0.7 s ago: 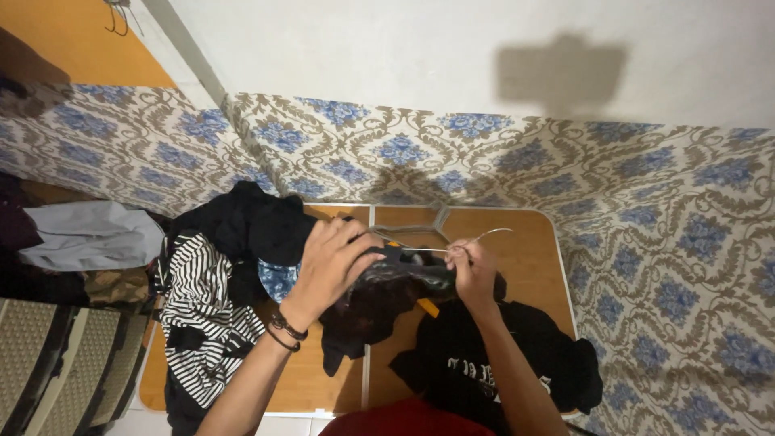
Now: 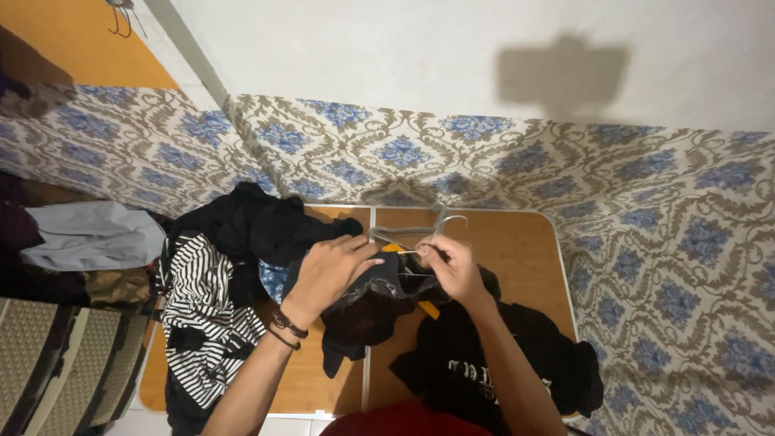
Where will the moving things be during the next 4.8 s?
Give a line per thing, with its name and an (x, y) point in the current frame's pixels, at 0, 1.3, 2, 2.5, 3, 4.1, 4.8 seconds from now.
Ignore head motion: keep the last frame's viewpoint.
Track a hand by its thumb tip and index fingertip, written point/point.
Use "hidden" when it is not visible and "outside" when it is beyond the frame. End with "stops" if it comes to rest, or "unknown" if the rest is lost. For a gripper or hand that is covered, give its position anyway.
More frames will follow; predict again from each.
thin white wire hanger: (421, 252) (410, 275) (404, 274) (406, 270) (405, 270) (405, 261) (416, 258)
left hand: (381, 266)/(372, 255) (357, 284)/(349, 272) (362, 284)/(349, 274) (362, 283)/(350, 272) (362, 283)/(351, 272) (362, 274)/(354, 269) (386, 275)/(378, 268)
right hand: (425, 249)/(421, 251) (417, 288)/(402, 272) (413, 278)/(410, 266) (416, 281)/(408, 263) (413, 283)/(412, 272) (422, 272)/(414, 264) (417, 265)/(411, 259)

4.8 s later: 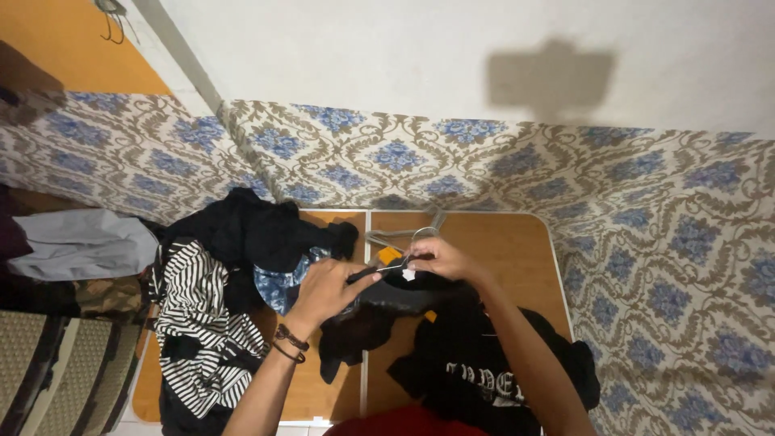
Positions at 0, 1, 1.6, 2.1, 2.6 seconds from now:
black T-shirt with fiery graphic: (375, 310) (389, 291) (392, 230) (383, 225) (384, 235)
thin white wire hanger: (408, 259) (395, 216) (391, 81) (375, 107) (378, 123)
left hand: (378, 276)/(371, 270) (360, 239)/(347, 228) (291, 158)/(273, 147) (285, 153)/(281, 146) (278, 174)/(274, 170)
right hand: (410, 266)/(404, 261) (489, 239)/(490, 234) (559, 119)/(554, 132) (466, 169)/(470, 177) (476, 155)/(476, 157)

